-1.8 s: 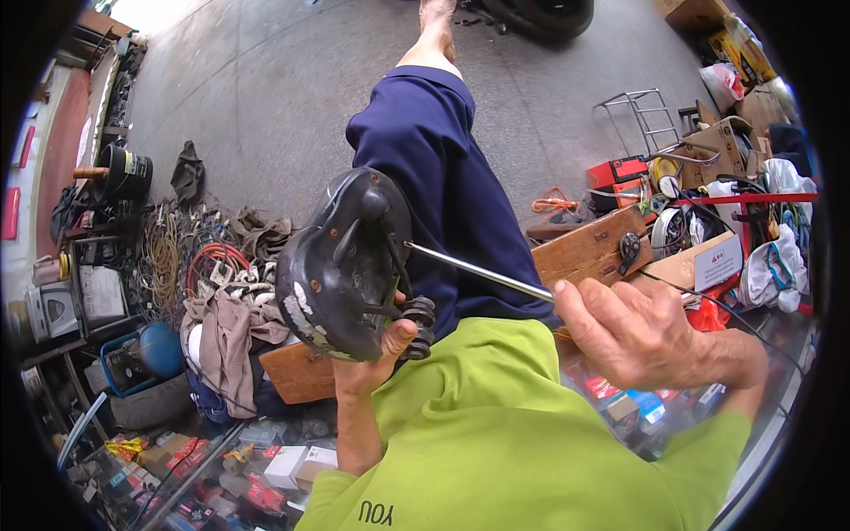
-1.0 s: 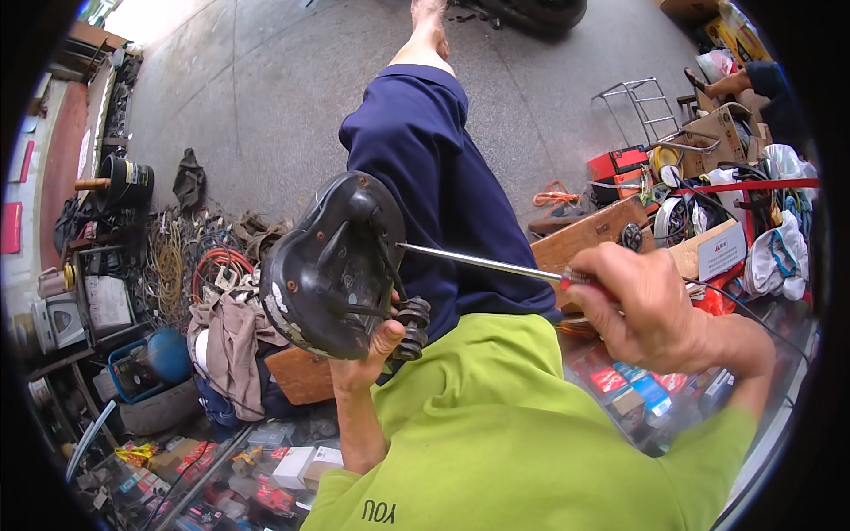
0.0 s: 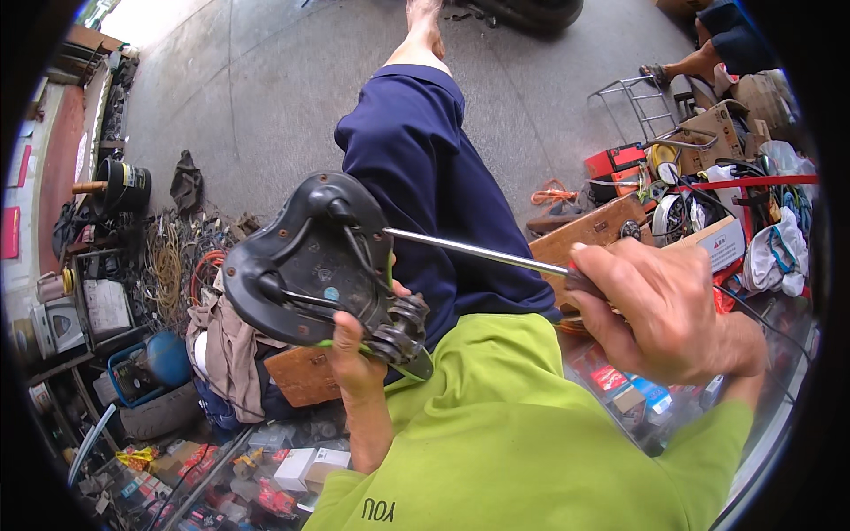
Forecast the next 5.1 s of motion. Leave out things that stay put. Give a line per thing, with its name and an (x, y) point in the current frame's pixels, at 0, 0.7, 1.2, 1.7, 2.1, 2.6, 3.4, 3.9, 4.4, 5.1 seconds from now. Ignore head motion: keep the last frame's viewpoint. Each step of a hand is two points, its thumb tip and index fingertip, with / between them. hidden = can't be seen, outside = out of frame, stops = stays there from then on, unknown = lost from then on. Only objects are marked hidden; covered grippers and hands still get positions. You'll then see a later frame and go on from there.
black and green bicycle saddle: (323, 269) (319, 272) (317, 282) (306, 292) (274, 292) (296, 300) (314, 298) (324, 296) (351, 294) (364, 293)
long screwdriver with red handle: (538, 265) (512, 301) (506, 290) (504, 331) (508, 341) (445, 288) (440, 298) (443, 294) (487, 324) (517, 304)
left hand: (328, 319)/(365, 254) (301, 319)/(362, 251) (253, 305)/(331, 238) (243, 288)/(309, 239) (226, 336)/(292, 247) (283, 382)/(355, 283) (302, 375)/(359, 291) (315, 368)/(363, 290) (403, 358)/(370, 303) (423, 349)/(393, 314)
right hand: (590, 289)/(588, 254) (550, 321)/(550, 282) (558, 316)/(560, 279) (565, 357)/(567, 316) (570, 361)/(568, 326) (514, 332)/(506, 310) (488, 327)/(491, 296) (488, 324)/(492, 294) (541, 356)/(546, 321) (561, 331)/(544, 296)

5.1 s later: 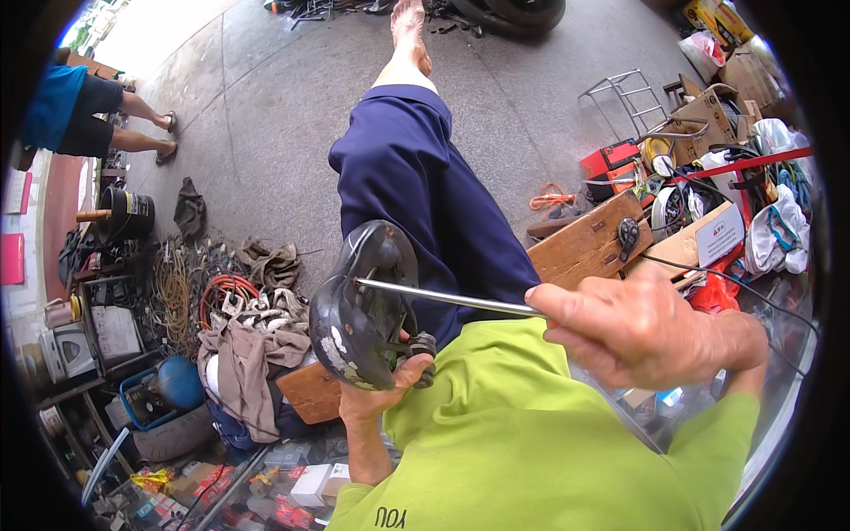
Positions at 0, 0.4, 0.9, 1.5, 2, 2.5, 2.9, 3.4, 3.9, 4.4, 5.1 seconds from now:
black and green bicycle saddle: (369, 309) (363, 312) (363, 309) (364, 311) (361, 313) (346, 312) (348, 312) (376, 309) (378, 308) (368, 320) (390, 325)
long screwdriver with red handle: (511, 308) (502, 330) (507, 315) (508, 309) (498, 315) (511, 268) (510, 266) (531, 265) (528, 261) (518, 277) (467, 296)
left hand: (429, 359)/(398, 328) (419, 368)/(396, 333) (420, 367)/(395, 329) (423, 367)/(396, 328) (413, 369)/(393, 330) (377, 370)/(388, 329) (380, 370)/(386, 328) (433, 362)/(398, 327) (433, 358)/(399, 325) (345, 367)/(394, 331) (362, 356)/(406, 329)
right hand: (556, 331)/(537, 299) (564, 362)/(541, 338) (557, 343)/(561, 299) (564, 340)/(561, 287) (577, 340)/(537, 295) (573, 296)/(554, 255) (562, 293)/(550, 254) (579, 272)/(550, 279) (585, 295)/(554, 251) (587, 306)/(582, 256) (515, 315)/(499, 270)

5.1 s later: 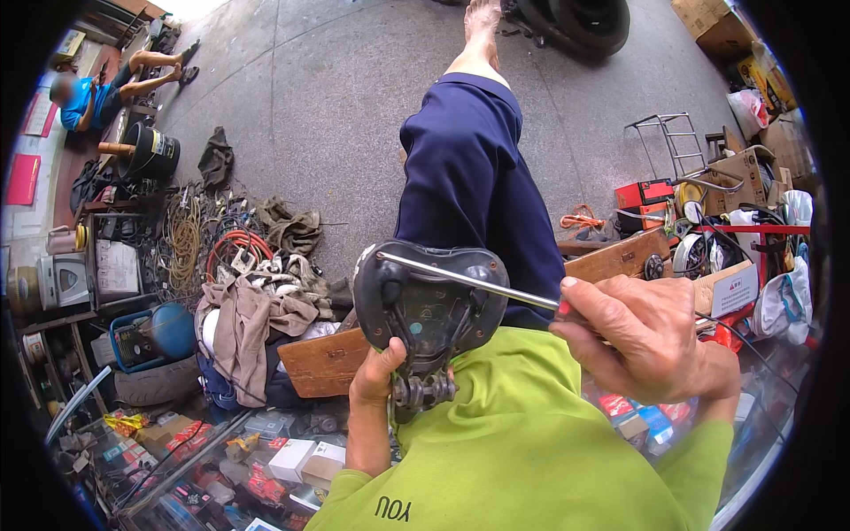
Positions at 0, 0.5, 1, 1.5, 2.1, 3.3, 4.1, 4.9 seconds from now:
black and green bicycle saddle: (425, 313) (425, 313) (414, 310) (399, 294) (384, 289) (391, 291) (397, 293) (405, 292)
long screwdriver with red handle: (531, 299) (529, 297) (563, 348) (587, 340) (580, 346) (561, 338) (560, 351) (566, 349)
left hand: (394, 341)/(437, 320) (393, 340)/(436, 322) (444, 368)/(426, 336) (449, 363)/(414, 333) (434, 353)/(407, 323) (441, 353)/(409, 316) (421, 325)/(322, 244) (409, 322)/(339, 257)
right hand: (569, 326)/(573, 279) (563, 323)/(568, 280) (611, 385)/(620, 334) (630, 380)/(625, 328) (649, 349)/(659, 366) (611, 353)/(627, 310) (617, 360)/(625, 331) (621, 354)/(629, 327)

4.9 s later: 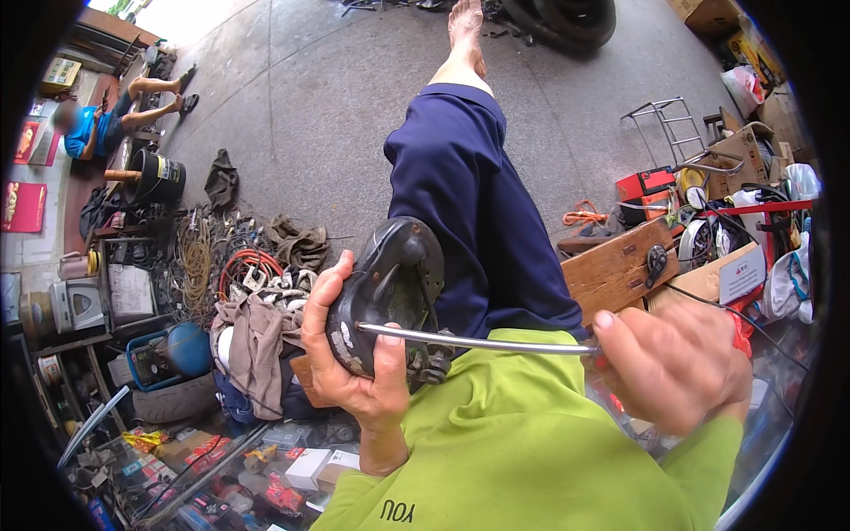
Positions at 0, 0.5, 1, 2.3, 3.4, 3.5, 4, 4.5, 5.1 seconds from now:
long screwdriver with red handle: (545, 348) (541, 342) (540, 336) (530, 353) (525, 341) (520, 342) (522, 351) (529, 359) (528, 362)
left hand: (394, 329)/(326, 273) (388, 329)/(326, 276) (388, 329)/(327, 276) (358, 314)/(311, 276) (366, 310)/(329, 283) (361, 309)/(298, 282) (357, 311)/(284, 287) (361, 311)/(291, 286) (359, 310)/(320, 278)
right hand: (604, 350)/(605, 323) (611, 329)/(623, 313) (602, 338)/(628, 303) (576, 361)/(602, 351) (616, 397)/(639, 327) (614, 398)/(635, 325) (594, 388)/(618, 327) (597, 391)/(643, 339) (630, 386)/(641, 337)

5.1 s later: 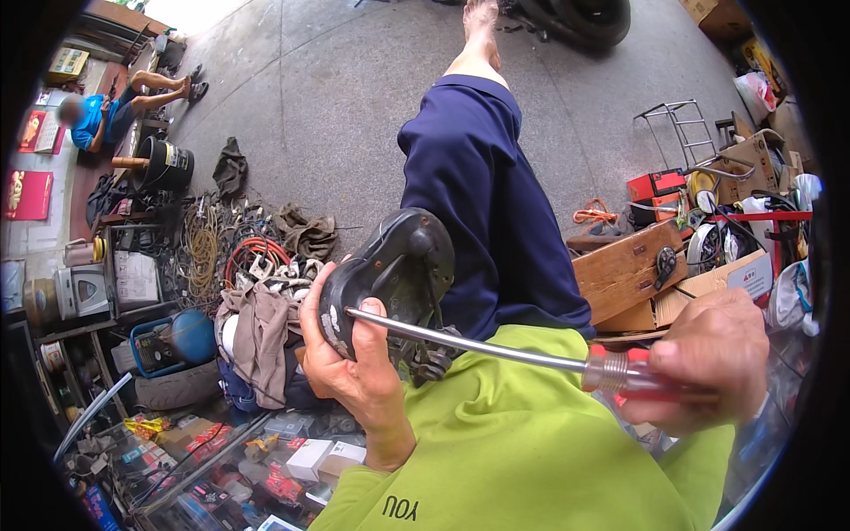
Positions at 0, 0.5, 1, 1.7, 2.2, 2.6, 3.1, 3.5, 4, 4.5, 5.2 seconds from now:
black and green bicycle saddle: (390, 289) (356, 271) (384, 267) (381, 269) (383, 267) (376, 267) (239, 289) (321, 294) (375, 311) (389, 334) (318, 366)
long screwdriver with red handle: (545, 360) (537, 371) (549, 346) (546, 327) (547, 338) (541, 336) (622, 163) (532, 194) (596, 170) (579, 147) (416, 232)
left hand: (371, 300)/(332, 266) (339, 312)/(283, 266) (376, 295)/(317, 254) (370, 298)/(317, 258) (375, 296)/(321, 256) (361, 296)/(311, 252) (174, 352)/(170, 313) (208, 321)/(224, 281) (251, 349)/(262, 305) (254, 348)/(311, 281) (269, 337)/(316, 263)
right hand: (645, 389)/(658, 339) (594, 388)/(641, 334) (608, 379)/(633, 325) (622, 349)/(641, 298) (627, 366)/(628, 320) (632, 370)/(640, 315) (658, 300)/(626, 243) (515, 284)/(507, 281) (533, 271)/(558, 271) (512, 250)/(547, 245) (448, 296)/(469, 276)

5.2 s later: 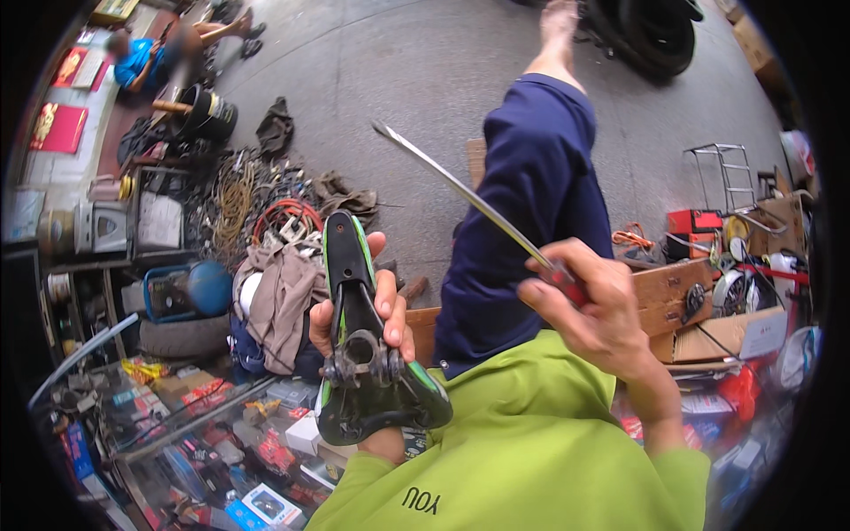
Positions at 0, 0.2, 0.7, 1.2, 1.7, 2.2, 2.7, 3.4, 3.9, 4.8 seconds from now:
black and green bicycle saddle: (364, 342) (358, 344) (379, 345) (401, 329) (387, 336) (394, 336) (395, 332) (394, 345) (389, 344) (766, 373)
long screwdriver with red handle: (498, 219) (512, 306) (515, 334) (545, 338) (555, 309) (527, 305) (544, 314) (513, 366) (520, 364) (667, 493)
left hand: (315, 303)/(379, 233) (309, 312)/(365, 237) (345, 327)/(392, 242) (393, 332)/(408, 241) (334, 307)/(391, 248) (349, 308)/(403, 256) (381, 320)/(407, 267) (403, 315)/(397, 308) (397, 313)/(390, 317) outside/(655, 493)
right hand: (520, 290)/(543, 273) (554, 343)/(557, 305) (563, 359)/(557, 323) (597, 361)/(591, 324) (603, 356)/(616, 312) (577, 338)/(582, 299) (599, 342)/(600, 311) (545, 392)/(551, 356) (553, 396)/(557, 360) (691, 504)/(730, 457)

